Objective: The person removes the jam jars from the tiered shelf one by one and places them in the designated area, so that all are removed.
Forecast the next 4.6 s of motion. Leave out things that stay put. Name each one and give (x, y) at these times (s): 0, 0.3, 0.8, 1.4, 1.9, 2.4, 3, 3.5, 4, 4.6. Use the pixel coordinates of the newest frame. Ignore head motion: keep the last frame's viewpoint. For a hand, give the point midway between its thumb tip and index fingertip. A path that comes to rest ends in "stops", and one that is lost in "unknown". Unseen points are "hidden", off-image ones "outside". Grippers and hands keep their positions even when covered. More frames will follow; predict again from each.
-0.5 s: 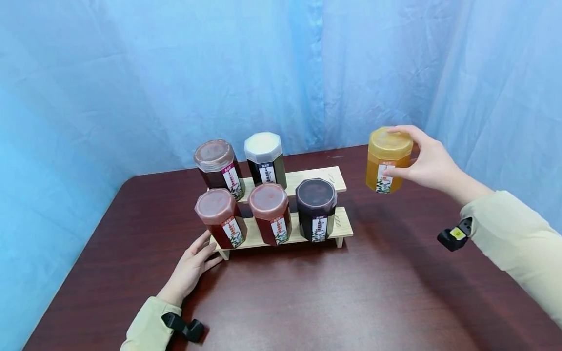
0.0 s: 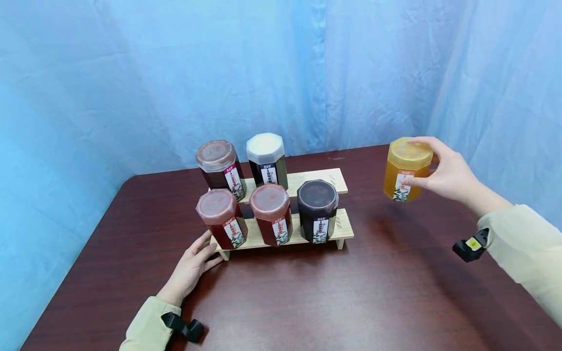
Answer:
yellow jam jar: (407, 171) (414, 179) (433, 186) (441, 190) (443, 187) (449, 188) (452, 186) stops
right hand: (406, 161) (414, 169) (430, 177) (438, 181) (439, 180) (449, 178) (455, 176) (456, 175) (460, 175) (470, 168)

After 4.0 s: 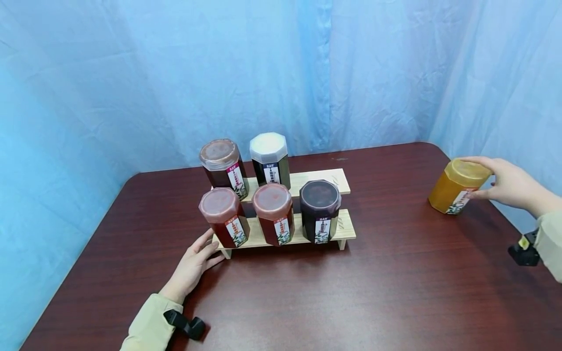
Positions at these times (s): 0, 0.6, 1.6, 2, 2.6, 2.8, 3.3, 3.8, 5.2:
right hand: (464, 177) (474, 170) (441, 176) (426, 182) (397, 185) (392, 186) (382, 181) (361, 172) (287, 153)

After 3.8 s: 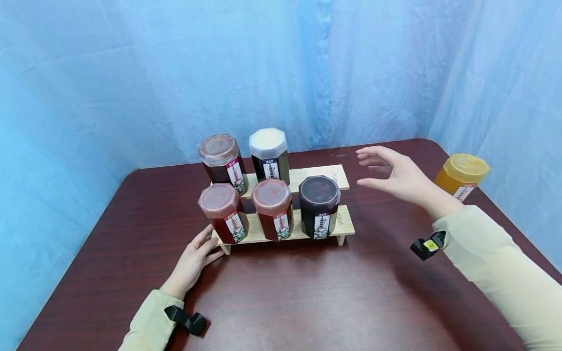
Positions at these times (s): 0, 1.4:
right hand: (361, 168) (286, 149)

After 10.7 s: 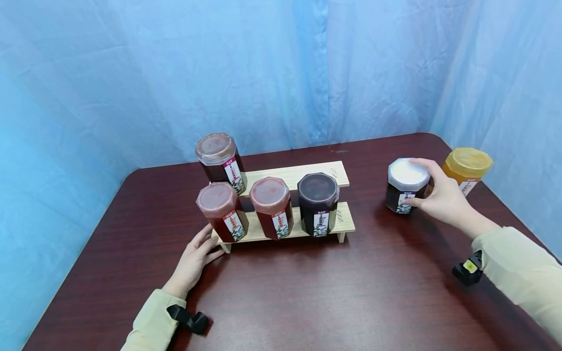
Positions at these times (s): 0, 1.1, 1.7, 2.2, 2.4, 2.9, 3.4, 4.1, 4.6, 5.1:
dark jam jar with white lid: (406, 186) (417, 182) (418, 181) (417, 180) (417, 180) (416, 180) (417, 179) (417, 180) (420, 175) (420, 175)
right hand: (410, 181) (421, 176) (424, 176) (423, 175) (421, 175) (421, 173) (422, 170) (423, 171) (428, 179) (413, 183)

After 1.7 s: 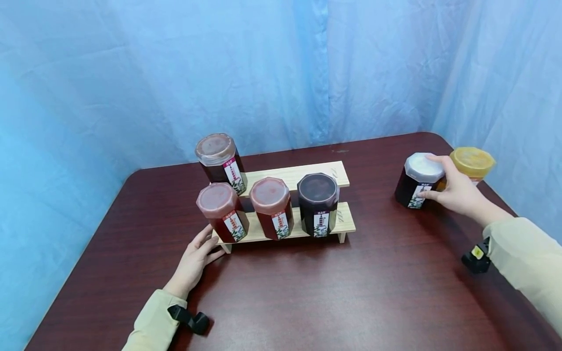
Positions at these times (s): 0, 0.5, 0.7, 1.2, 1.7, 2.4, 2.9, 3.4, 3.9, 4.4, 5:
right hand: (425, 176) (424, 175) (422, 175) (422, 173) (423, 170) (424, 171) (429, 179) (414, 183) (389, 169) (363, 152) (332, 139)

